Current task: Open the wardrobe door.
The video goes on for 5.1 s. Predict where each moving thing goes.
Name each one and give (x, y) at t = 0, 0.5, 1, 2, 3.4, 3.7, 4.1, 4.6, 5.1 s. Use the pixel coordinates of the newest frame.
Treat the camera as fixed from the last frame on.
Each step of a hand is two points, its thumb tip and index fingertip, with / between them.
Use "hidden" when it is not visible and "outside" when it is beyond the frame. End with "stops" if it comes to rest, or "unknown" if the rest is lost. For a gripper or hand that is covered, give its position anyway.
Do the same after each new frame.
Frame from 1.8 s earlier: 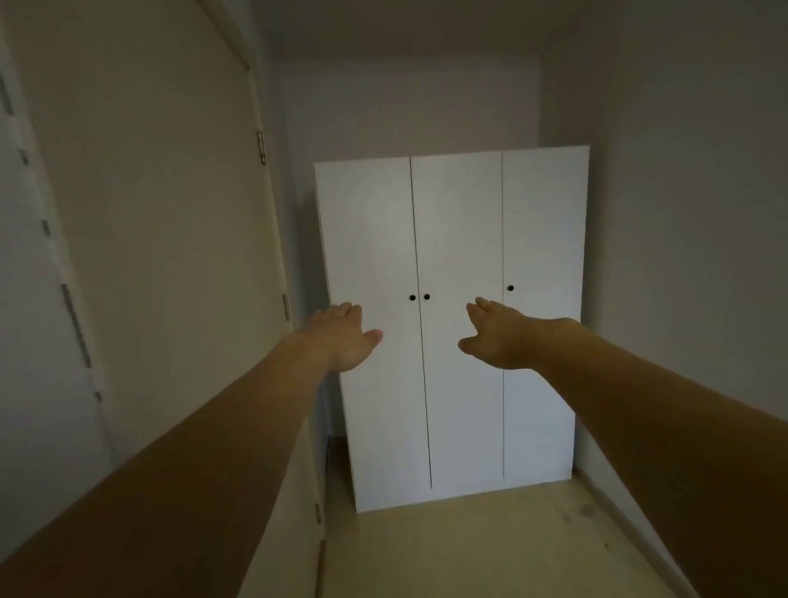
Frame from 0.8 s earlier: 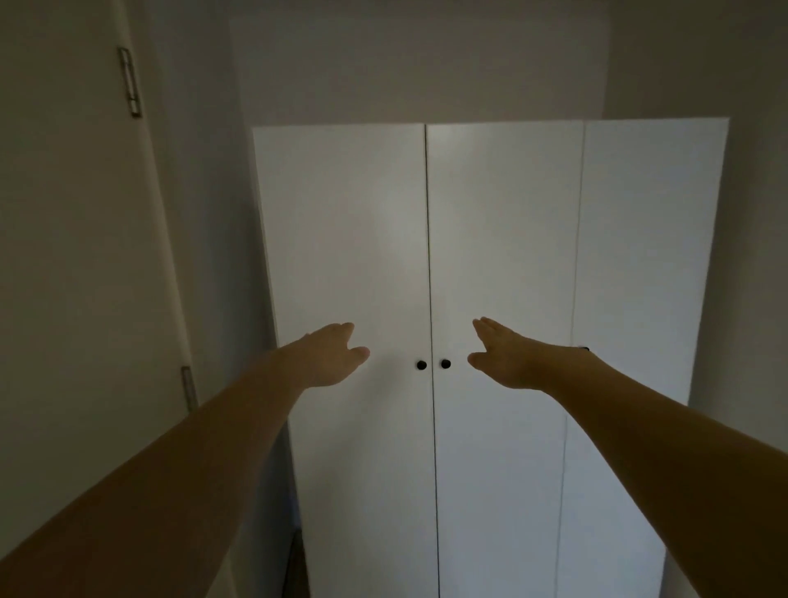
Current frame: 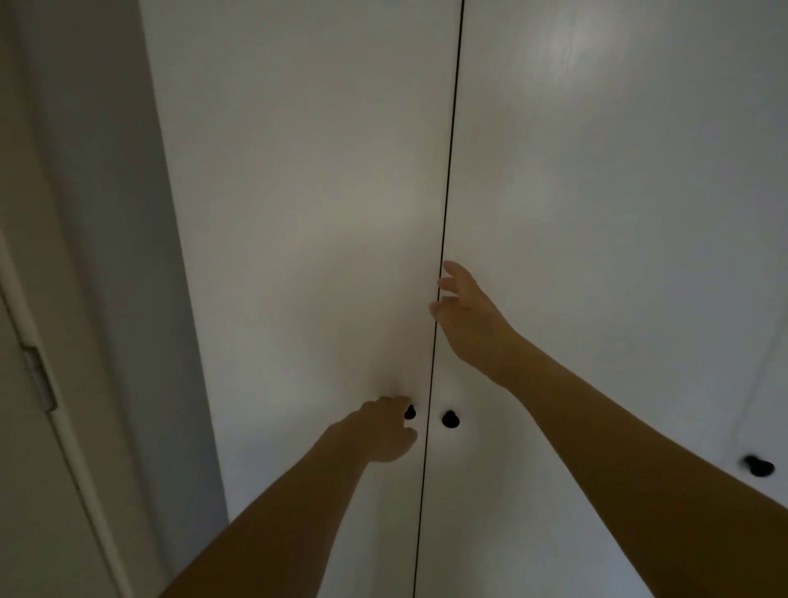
white wardrobe door: (318, 370) (316, 388) (261, 412) (152, 402) (168, 372) (168, 372) (168, 372) hidden hidden
white wardrobe door: (591, 370) (591, 370) (591, 370) (591, 370) (574, 388) (596, 456) outside outside outside
left hand: (413, 427)/(411, 396) (403, 446)/(397, 455) (227, 596)/(192, 560) outside (430, 370)/(429, 395) (445, 423)/(443, 444) outside outside outside
right hand: (436, 299)/(442, 260) (415, 299)/(412, 293) (151, 396)/(184, 401) (29, 361)/(38, 285) (449, 304)/(430, 282) (459, 341)/(442, 313) outside/(766, 485) unknown

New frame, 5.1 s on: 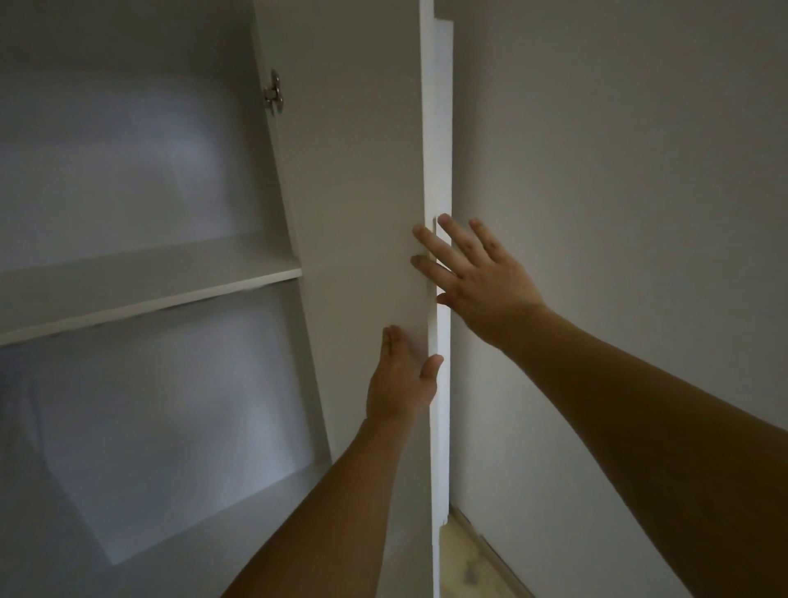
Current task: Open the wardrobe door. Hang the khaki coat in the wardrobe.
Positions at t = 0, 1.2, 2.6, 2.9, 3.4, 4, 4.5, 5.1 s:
white wardrobe door: (367, 308) (358, 322) stops
left hand: (438, 351)/(394, 322) outside/(676, 573) unknown
right hand: (437, 291)/(416, 245) outside unknown

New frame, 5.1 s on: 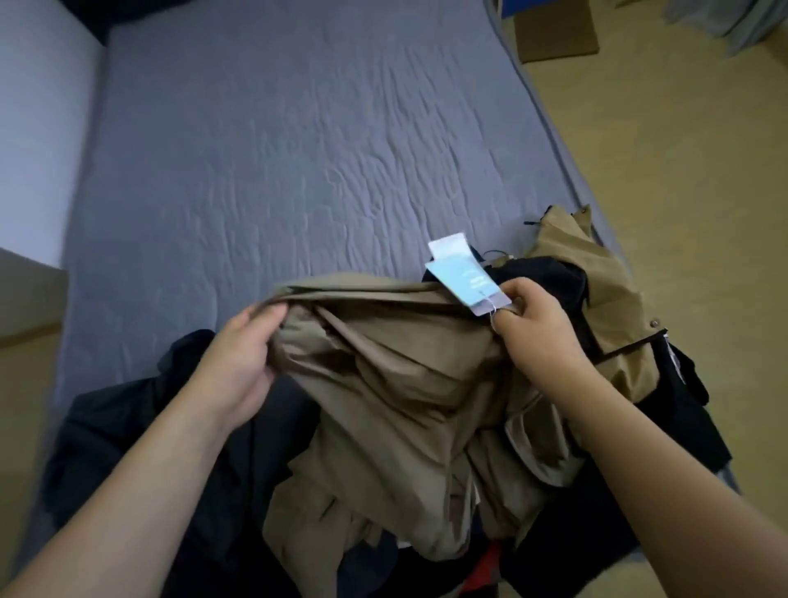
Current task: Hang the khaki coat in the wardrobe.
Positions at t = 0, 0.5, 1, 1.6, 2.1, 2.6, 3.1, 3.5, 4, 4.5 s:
khaki coat: (400, 413) (65, 441) hidden hidden hidden hidden outside outside outside outside
left hand: (288, 305)/(309, 303) outside unknown
right hand: (492, 305)/(485, 303) outside unknown

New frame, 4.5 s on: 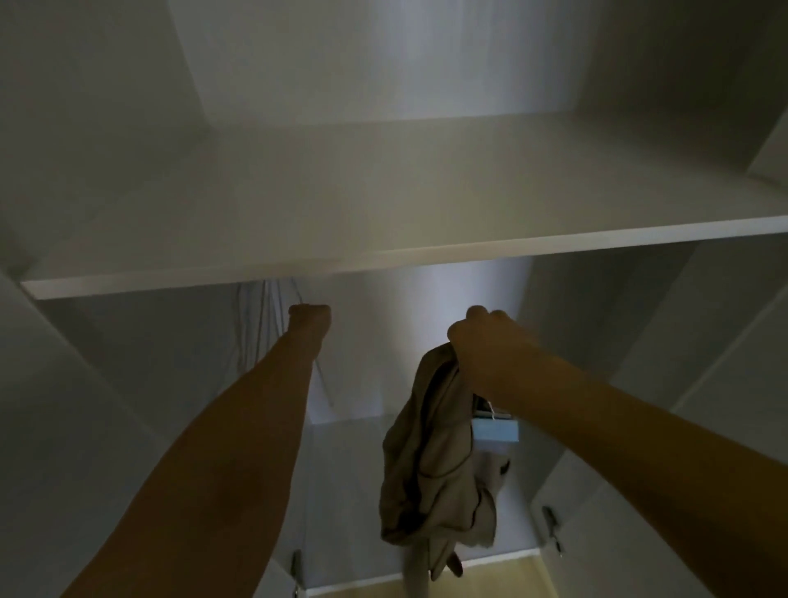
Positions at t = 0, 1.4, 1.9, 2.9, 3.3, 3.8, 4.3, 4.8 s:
khaki coat: (441, 462) (601, 539) (655, 564) (658, 535) (690, 489) (720, 501) (726, 521) (704, 491)
white wire hanger: (308, 330) outside (628, 569) outside outside outside (694, 402) (650, 358)
left hand: (325, 307)/(311, 312) (470, 563)/outside (561, 519)/(593, 595) outside (678, 559)/outside (720, 484)/(716, 571) (625, 387)/(650, 437) (593, 353)/(573, 350)
right hand: (469, 348)/(470, 358) (596, 333)/(593, 352) (673, 329)/(657, 360) (702, 275)/(678, 296) (723, 263)/(691, 295) (786, 251)/(754, 283) outside (708, 292)/(697, 281)

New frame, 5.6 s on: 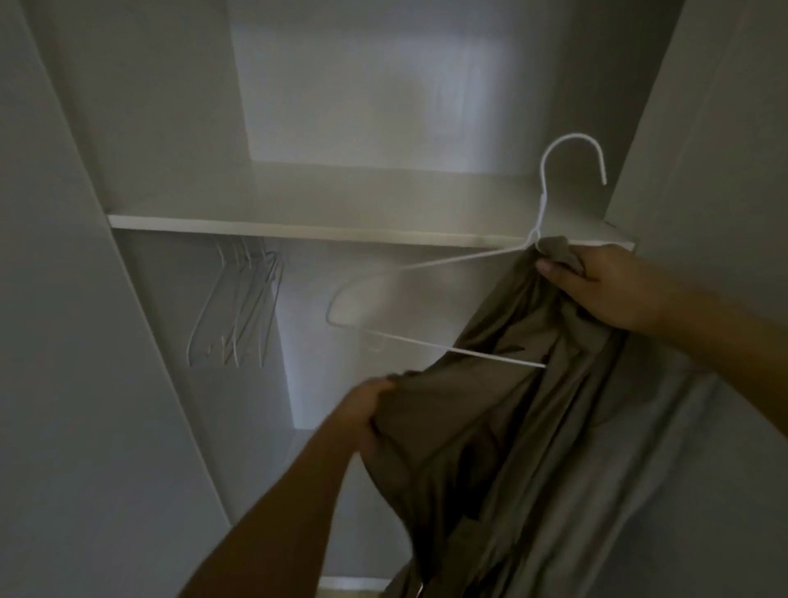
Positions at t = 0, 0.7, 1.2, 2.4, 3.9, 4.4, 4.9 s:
khaki coat: (523, 438) (428, 422) (432, 385) (432, 341) (459, 366) (456, 376) (428, 368)
white wire hanger: (523, 290) (440, 327) (439, 292) (470, 180) (473, 281) (505, 256) (496, 264)
left hand: (399, 386)/(414, 385) (402, 222)/(410, 216) (428, 173)/(444, 152) (347, 230)/(351, 228) (485, 164)/(465, 191) (404, 302)/(411, 300) (322, 411)/(324, 422)
right hand: (541, 261)/(545, 278) (459, 287)/(466, 316) (458, 275)/(430, 259) (454, 137)/(456, 154) (437, 247)/(440, 229) (512, 188)/(491, 195) (513, 202)/(498, 204)

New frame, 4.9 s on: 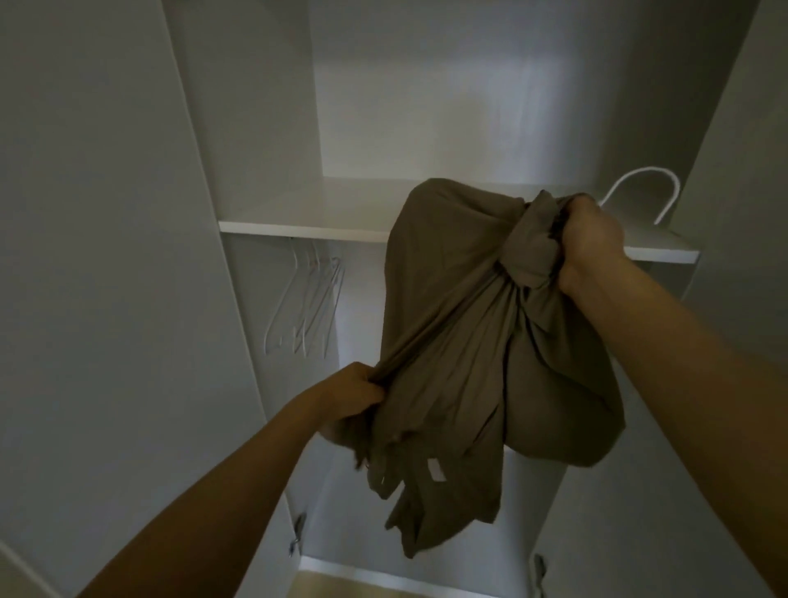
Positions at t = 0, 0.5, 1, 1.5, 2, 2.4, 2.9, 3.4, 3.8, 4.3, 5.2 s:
khaki coat: (480, 358) (500, 403) (542, 457) (503, 434) (507, 433) (517, 430) (523, 450) (526, 462) (536, 467) (542, 470) (545, 482)
white wire hanger: (548, 265) (595, 325) (589, 383) (564, 384) (560, 372) (564, 380) (558, 400) (576, 407) (572, 407) (564, 407) (567, 400)
left hand: (382, 392)/(384, 402) (402, 329)/(410, 333) (477, 311)/(499, 308) (511, 303)/(522, 294) (459, 355)/(449, 340) (456, 337)/(466, 332) (472, 299)/(484, 318) (502, 345)/(502, 341) (526, 348)/(521, 338) (517, 312)/(527, 320) (499, 354)/(504, 361)
right hand: (566, 207)/(551, 210) (588, 293)/(590, 291) (548, 358)/(545, 304) (529, 355)/(519, 356) (539, 346)/(533, 336) (542, 350)/(539, 344) (529, 372)/(524, 373) (547, 364)/(536, 338) (539, 367)/(530, 332) (532, 363)/(524, 333) (533, 357)/(528, 360)

